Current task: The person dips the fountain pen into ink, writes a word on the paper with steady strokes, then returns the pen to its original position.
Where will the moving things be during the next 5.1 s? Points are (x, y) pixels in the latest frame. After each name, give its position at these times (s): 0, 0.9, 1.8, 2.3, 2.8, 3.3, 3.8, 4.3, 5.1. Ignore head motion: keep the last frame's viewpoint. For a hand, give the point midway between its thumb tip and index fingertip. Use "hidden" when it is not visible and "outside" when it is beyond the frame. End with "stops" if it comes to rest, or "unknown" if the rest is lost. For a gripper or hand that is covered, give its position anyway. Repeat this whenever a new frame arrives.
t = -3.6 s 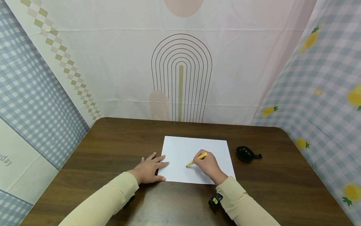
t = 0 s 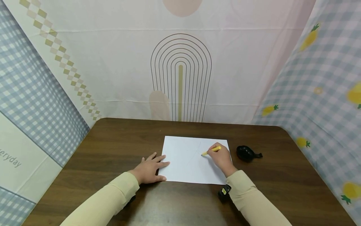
yellow fountain pen: (212, 151) (215, 154) (220, 157) (222, 159) (224, 159) (226, 161) (228, 162) (229, 162) (232, 159)
right hand: (210, 151) (214, 155) (219, 158) (221, 160) (223, 161) (225, 162) (227, 163) (229, 163) (231, 160)

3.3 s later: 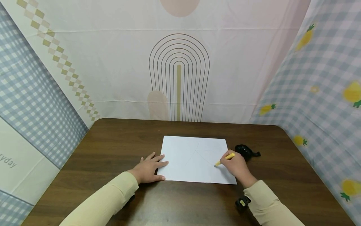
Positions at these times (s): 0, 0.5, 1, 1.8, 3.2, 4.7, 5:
yellow fountain pen: (225, 160) (227, 161) (228, 161) (230, 158) (247, 149) (261, 148) (263, 150)
right hand: (224, 160) (226, 161) (227, 162) (229, 159) (244, 147) (259, 147) (262, 148)

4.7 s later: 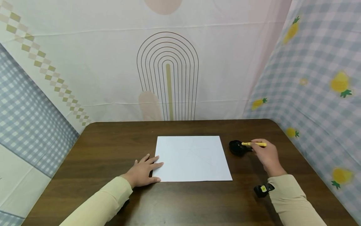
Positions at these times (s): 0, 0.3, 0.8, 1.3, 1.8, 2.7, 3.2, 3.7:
yellow fountain pen: (254, 144) (256, 145) (258, 145) (261, 146) (259, 147) (257, 150) stops
right hand: (252, 142) (255, 143) (260, 143) (262, 145) (260, 148) (259, 150) (259, 152) (259, 154)

